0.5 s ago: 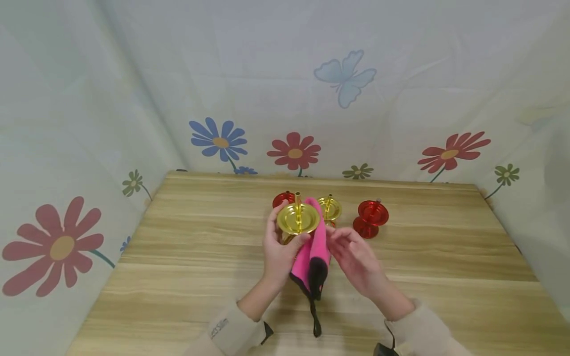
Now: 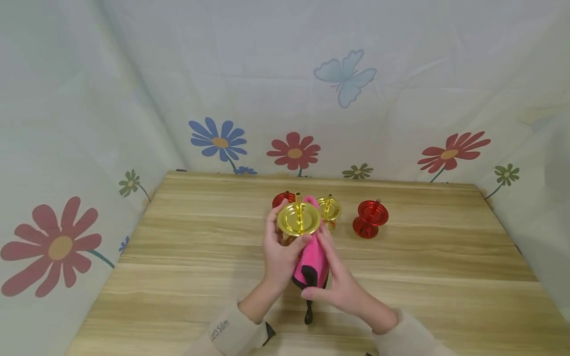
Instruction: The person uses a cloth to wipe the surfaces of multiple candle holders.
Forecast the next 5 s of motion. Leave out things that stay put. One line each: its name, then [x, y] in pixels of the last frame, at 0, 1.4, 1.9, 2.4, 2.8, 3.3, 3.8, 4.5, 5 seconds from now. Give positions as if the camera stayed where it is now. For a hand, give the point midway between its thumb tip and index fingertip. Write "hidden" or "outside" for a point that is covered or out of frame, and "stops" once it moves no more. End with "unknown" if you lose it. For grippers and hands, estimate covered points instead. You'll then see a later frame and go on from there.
gold candle holder: [298, 222] [317, 239] [317, 239] [314, 243] [313, 247] [318, 244] [317, 247] [315, 236] [315, 244]
pink and black cloth: [312, 260] [338, 266] [339, 267] [339, 267] [339, 270] [342, 267] [342, 269] [336, 258] [340, 263]
left hand: [292, 214] [304, 221] [307, 226] [303, 227] [300, 231] [300, 229] [306, 235] stops
right hand: [300, 254] [328, 239] [329, 241] [329, 242] [331, 243] [336, 242] [334, 243] [332, 233] [333, 239]

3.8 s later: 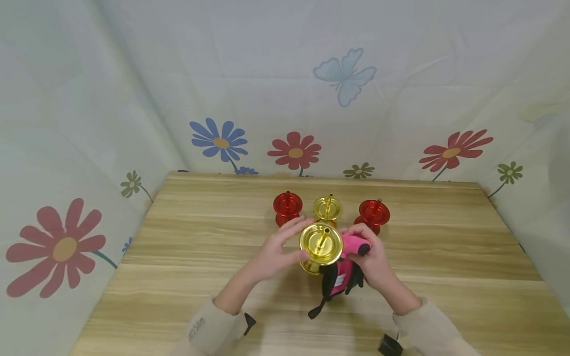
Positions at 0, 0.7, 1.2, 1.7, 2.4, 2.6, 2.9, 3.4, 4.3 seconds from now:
gold candle holder: [319, 247] [316, 236] [317, 243] [318, 241] [304, 244] [302, 244] [288, 239] [264, 229] [244, 214]
pink and black cloth: [344, 269] [338, 258] [342, 263] [341, 263] [329, 264] [330, 264] [344, 257] [403, 256] [443, 238]
left hand: [308, 234] [309, 229] [307, 230] [310, 235] [299, 241] [295, 238] [281, 232] [257, 222] [239, 211]
right hand: [336, 242] [333, 233] [335, 238] [336, 239] [321, 239] [322, 241] [344, 238] [400, 236] [432, 219]

